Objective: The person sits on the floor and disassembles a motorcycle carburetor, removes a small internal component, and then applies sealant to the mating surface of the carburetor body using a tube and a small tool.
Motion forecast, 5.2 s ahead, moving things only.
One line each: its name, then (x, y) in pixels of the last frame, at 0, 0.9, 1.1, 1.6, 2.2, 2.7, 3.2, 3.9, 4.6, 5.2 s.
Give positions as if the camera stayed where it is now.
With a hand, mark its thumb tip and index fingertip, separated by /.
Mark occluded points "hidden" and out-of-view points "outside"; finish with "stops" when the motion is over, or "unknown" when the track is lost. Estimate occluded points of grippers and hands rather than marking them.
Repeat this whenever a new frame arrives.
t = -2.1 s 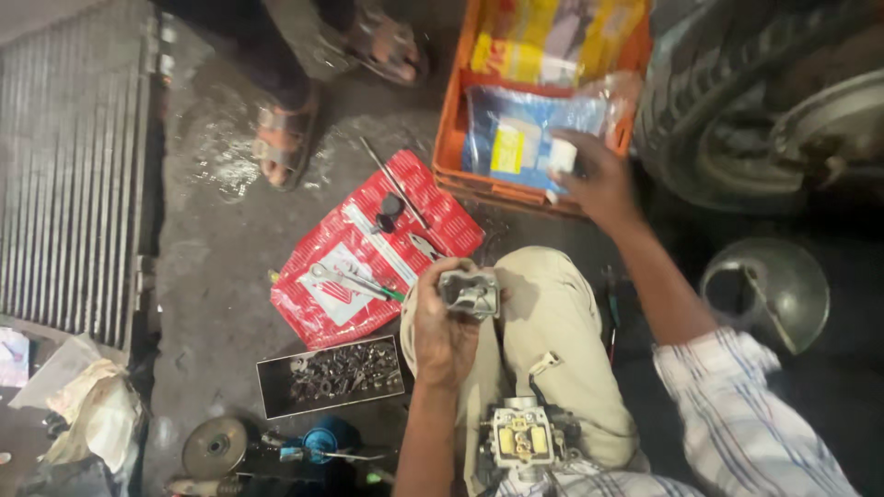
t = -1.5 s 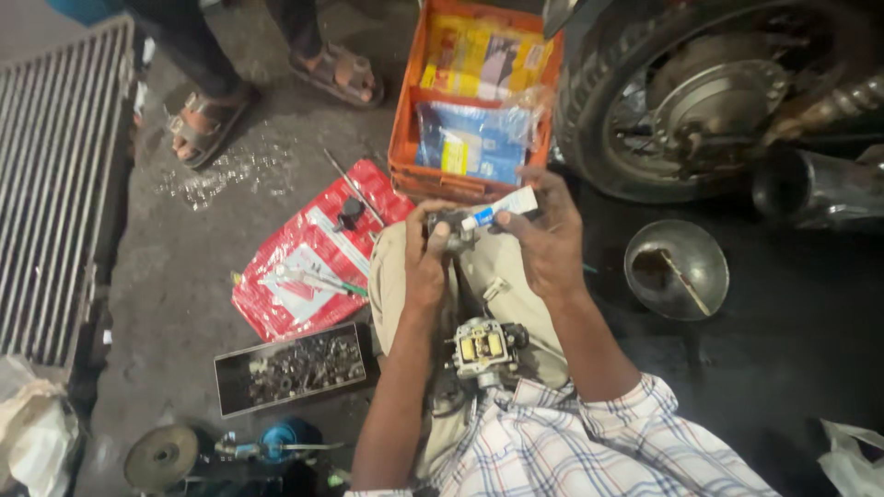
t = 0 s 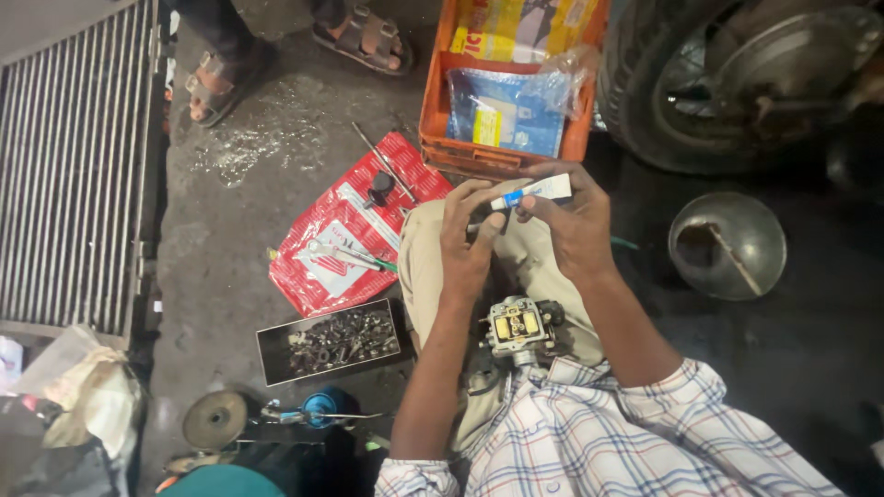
white and blue sealant tube: (529, 193) (534, 196) (528, 198) (539, 191) (529, 195) (530, 195) (566, 171) (545, 177) (536, 179) (537, 186)
grey metal carburetor float bowl: (479, 224) (491, 223) (488, 225) (498, 223) (507, 228) (505, 238) (508, 214) (521, 206) stops
small white tube cap: hidden hidden hidden hidden hidden (493, 205) (487, 189) (502, 177) stops
left hand: (500, 218)/(492, 195) (501, 216)/(493, 201) (496, 212)/(491, 202) (504, 214)/(496, 194) (493, 210)/(496, 193) (489, 211)/(494, 202) (488, 186)/(496, 184) (501, 177)/(514, 175) (506, 169)/(521, 165) (501, 172)/(514, 168)
right hand: (525, 200)/(534, 173) (524, 204)/(535, 182) (520, 207)/(530, 186) (532, 201)/(541, 178) (521, 202)/(529, 183) (521, 204)/(532, 183) (554, 185)/(573, 144) (541, 183)/(538, 168) (536, 182)/(531, 171) (537, 190)/(530, 176)

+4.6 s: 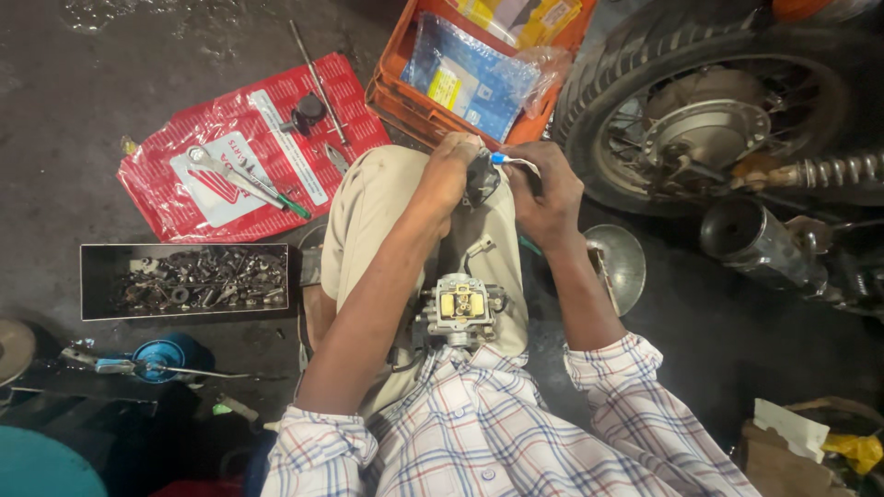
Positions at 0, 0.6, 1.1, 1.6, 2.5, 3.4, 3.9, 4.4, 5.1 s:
white and blue sealant tube: (512, 162) (511, 169) (507, 165) (535, 161) (545, 163) (534, 149) (535, 184) (520, 191) (500, 200)
grey metal carburetor float bowl: (479, 179) (474, 180) (472, 183) (472, 183) (476, 185) (505, 173) (518, 184) (466, 210) (467, 240)
small white tube cap: (472, 141) (467, 143) (464, 145) (466, 145) (470, 147) hidden hidden (408, 177) (347, 172)
left hand: (473, 142)/(486, 142) (466, 142)/(478, 144) (465, 142)/(477, 144) (466, 144)/(478, 147) (470, 147)/(481, 144) (489, 132)/(506, 133) (511, 143)/(517, 136) (412, 175)/(417, 163) (329, 165)/(349, 176)
right hand: (509, 165)/(513, 151) (507, 173)/(510, 156) (504, 169)/(509, 154) (518, 169)/(533, 148) (531, 172)/(543, 151) (525, 153)/(537, 135) (502, 201)/(521, 160) (466, 228)/(467, 182) (499, 209)/(498, 184)

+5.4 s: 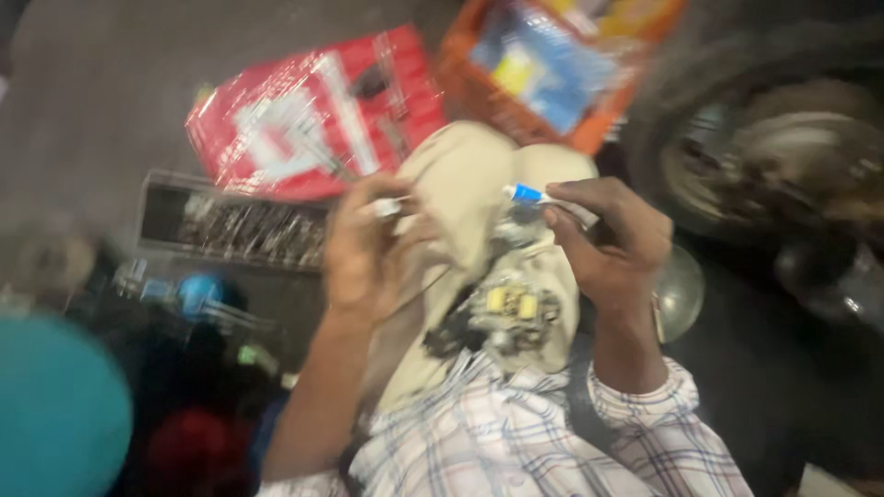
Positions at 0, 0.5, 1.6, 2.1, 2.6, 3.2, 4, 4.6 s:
white and blue sealant tube: (544, 199) (271, 219) (297, 294) (369, 258) (463, 284) (436, 267) hidden hidden
left hand: (364, 202)/(397, 191) (281, 203)/(272, 194) (321, 238)/(329, 248) (401, 270)/(408, 228) (483, 307)/(461, 181) (448, 276)/(445, 194) (368, 366)/(371, 344) (292, 265)/(285, 244)
right hand: (547, 211)/(556, 190) (489, 277)/(470, 237) (540, 221)/(533, 191) (546, 218)/(528, 181) (505, 286)/(494, 254) (532, 279)/(518, 246) (634, 281)/(629, 263) (546, 347)/(556, 337)

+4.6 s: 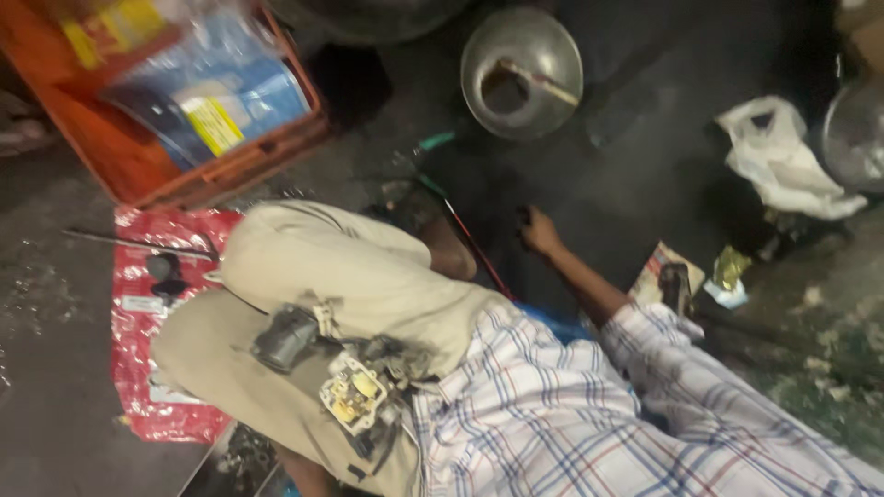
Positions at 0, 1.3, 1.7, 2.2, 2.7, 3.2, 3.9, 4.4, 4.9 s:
white and blue sealant tube: hidden (307, 426) (312, 427) (327, 441) (336, 370) (372, 367) (429, 374) (424, 324) (366, 384)
grey metal carburetor float bowl: (286, 338) (286, 338) (286, 338) (286, 338) (280, 297) (330, 230) (357, 220) (307, 341) (306, 336)
carburetor body with yellow floats: (356, 391) (356, 391) (356, 391) (356, 391) (371, 377) (406, 380) (456, 393) (460, 379) (430, 408)
long thin metal wire: hidden hidden hidden hidden hidden (402, 157) (392, 126) (313, 282) (313, 275)
left hand: (302, 421)/(285, 412) (310, 417)/(309, 412) (315, 422)/(320, 417) (335, 419)/(310, 419) (345, 362)/(334, 347) (379, 360)/(371, 350) (435, 377)/(419, 354) (433, 343)/(422, 319) (374, 380)/(389, 356)
right hand: (513, 215)/(511, 196) (403, 136)/(400, 135) (414, 165)/(407, 162) (301, 255)/(265, 241) (296, 265)/(281, 253) (355, 185)/(358, 167) (380, 176)/(383, 169) (334, 285)/(313, 280) (337, 284)/(313, 273)

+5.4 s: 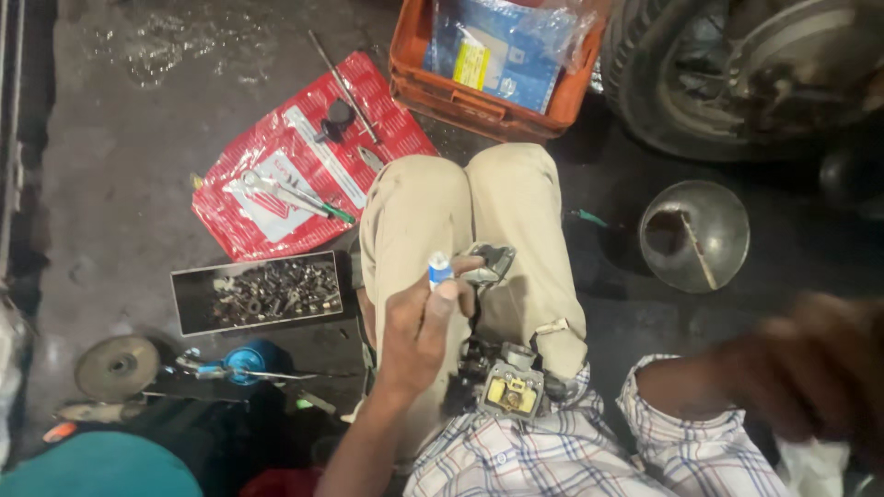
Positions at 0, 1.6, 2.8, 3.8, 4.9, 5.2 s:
white and blue sealant tube: (439, 275) hidden (289, 316) (275, 231) (396, 217) (436, 218)
left hand: (447, 286)/(470, 266) (286, 239)/(281, 233) (300, 300)/(300, 296) (288, 216)/(280, 221) (410, 222)/(420, 208) (458, 226)/(467, 209)
right hand: (875, 402)/(843, 393) (641, 354)/(635, 353) (564, 329)/(560, 323) (571, 344)/(568, 340) (629, 273)/(623, 241) (630, 276)/(623, 244)

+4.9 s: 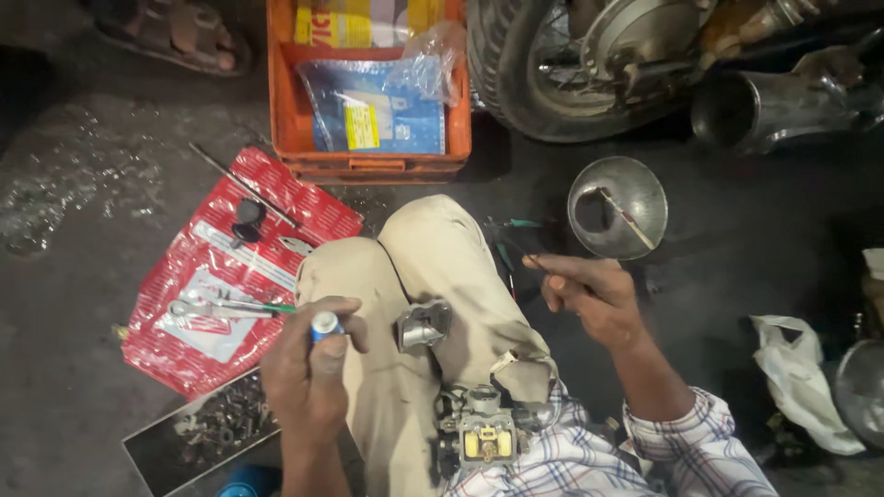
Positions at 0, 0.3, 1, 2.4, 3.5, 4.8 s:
white and blue sealant tube: (323, 329) (360, 316) (395, 312) (394, 292) (392, 297) (358, 309)
long thin metal wire: (566, 273) (565, 276) (554, 320) (576, 288) (603, 284) (550, 287)
left hand: (336, 332)/(344, 307) (381, 316)/(386, 295) (412, 323)/(409, 287) (403, 303)/(412, 272) (400, 311)/(407, 283) (374, 319)/(378, 300)
right hand: (553, 284)/(537, 258) (554, 287)/(538, 263) (521, 323)/(505, 299) (523, 315)/(459, 284) (563, 307)/(495, 285) (507, 306)/(436, 293)

